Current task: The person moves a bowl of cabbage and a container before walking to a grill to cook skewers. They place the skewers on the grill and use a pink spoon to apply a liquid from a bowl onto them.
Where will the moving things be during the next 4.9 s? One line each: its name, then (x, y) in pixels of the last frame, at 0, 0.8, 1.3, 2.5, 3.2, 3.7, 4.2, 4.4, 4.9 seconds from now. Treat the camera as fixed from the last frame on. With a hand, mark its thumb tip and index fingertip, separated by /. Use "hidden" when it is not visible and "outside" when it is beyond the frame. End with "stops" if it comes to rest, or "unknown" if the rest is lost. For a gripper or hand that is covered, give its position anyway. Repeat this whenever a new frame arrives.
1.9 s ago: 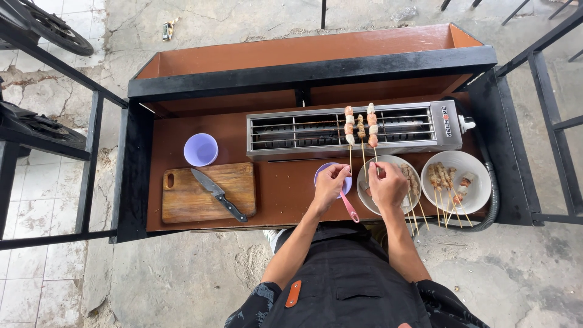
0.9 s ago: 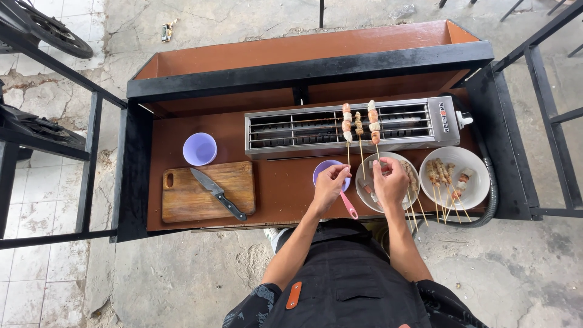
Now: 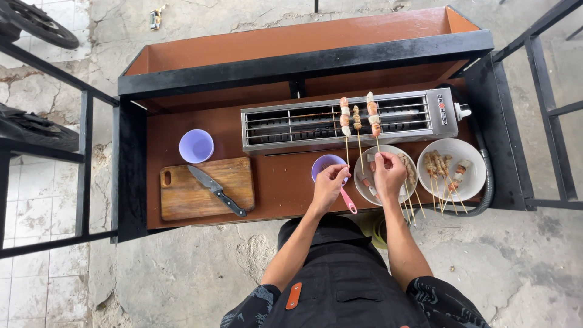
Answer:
right hand: (378, 155)/(379, 155) (372, 162)/(380, 157) (371, 162)/(378, 158) (367, 166)/(372, 162) (367, 161)/(372, 157) (359, 159)/(363, 156) stops

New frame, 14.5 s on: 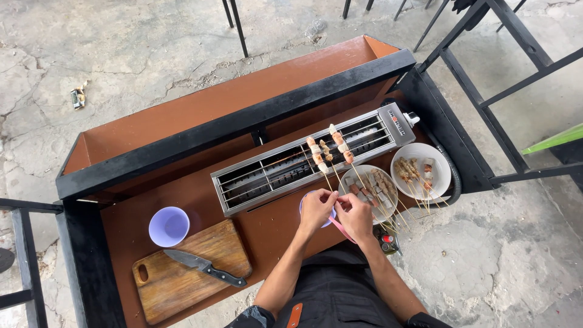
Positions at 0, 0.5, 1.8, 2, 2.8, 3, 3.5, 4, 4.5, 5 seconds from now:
right hand: (334, 201)/(338, 200) (334, 202)/(339, 201) (342, 193)/(346, 190) (340, 194)/(346, 192) (343, 192)/(345, 190) (343, 191)/(346, 190) (347, 188)/(349, 187) (356, 180)/(361, 176) stops

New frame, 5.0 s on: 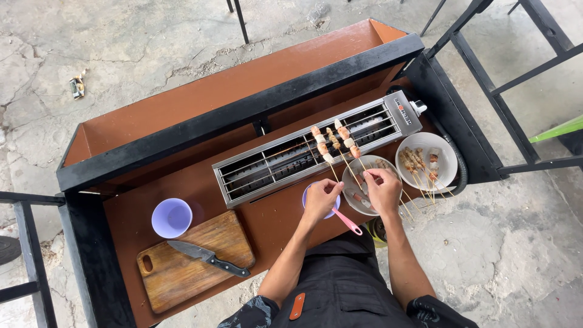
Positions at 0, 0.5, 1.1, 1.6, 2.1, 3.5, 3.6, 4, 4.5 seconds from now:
right hand: (365, 174)/(367, 171) (370, 172)/(373, 170) (375, 170)/(376, 169) (376, 171)/(376, 169) (375, 170)/(375, 169) (370, 173)/(370, 170) stops

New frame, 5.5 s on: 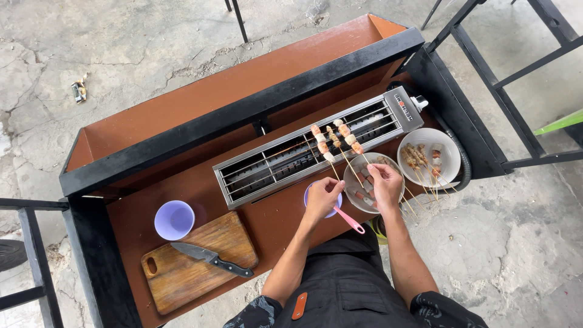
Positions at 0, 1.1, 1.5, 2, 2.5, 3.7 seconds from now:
sausage and white-piece skewer: (351, 139) (429, 148) (442, 158) (433, 161) stops
right hand: (370, 167)/(369, 166) (439, 181)/(438, 180) (450, 187)/(450, 186) (441, 183)/(442, 185) (432, 172)/(438, 172) (351, 177)/(354, 174)

